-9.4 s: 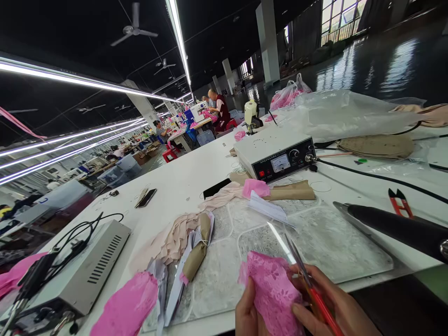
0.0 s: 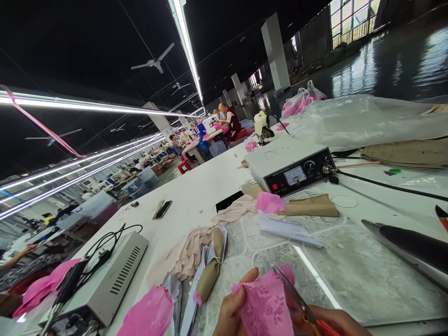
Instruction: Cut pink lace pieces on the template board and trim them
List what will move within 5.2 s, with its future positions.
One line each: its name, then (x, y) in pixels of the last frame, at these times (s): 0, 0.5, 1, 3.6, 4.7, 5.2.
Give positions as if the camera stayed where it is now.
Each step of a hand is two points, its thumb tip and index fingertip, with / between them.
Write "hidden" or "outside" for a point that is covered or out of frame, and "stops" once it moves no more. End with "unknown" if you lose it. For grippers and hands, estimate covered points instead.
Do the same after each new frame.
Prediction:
scissors with red and yellow handles: hidden hidden (303, 286) (202, 291) stops
pink lace piece: (266, 306) (265, 304) (262, 299) (258, 280) stops
folded white printed paper: (287, 229) (287, 229) (287, 229) (203, 316) outside (222, 283)
left hand: (242, 287)/(256, 273) (241, 284)/(253, 271) (239, 273)/(249, 256) (181, 335)/(199, 313) outside outside

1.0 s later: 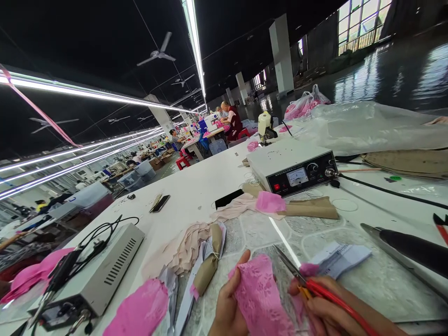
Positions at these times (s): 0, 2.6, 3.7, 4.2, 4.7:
scissors with red and yellow handles: (307, 283) (205, 283) stops
pink lace piece: (260, 295) (256, 277) stops
folded white printed paper: (339, 259) (204, 307) outside (223, 277) (253, 220)
left hand: (239, 268)/(249, 253) (179, 328)/(197, 306) outside outside (216, 298)/(214, 277)
right hand: (305, 297)/(289, 289) (227, 281)/(217, 246) (170, 318)/(181, 333) (224, 278)/(232, 281) (265, 222)/(261, 219)

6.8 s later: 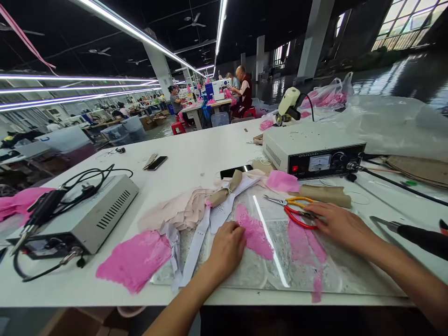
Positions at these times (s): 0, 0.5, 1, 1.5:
scissors with red and yellow handles: hidden (297, 205) (327, 212) (331, 218)
left hand: (242, 238)/(245, 234) (241, 234)/(245, 235) (233, 232)/(238, 232) (243, 235)/(245, 238)

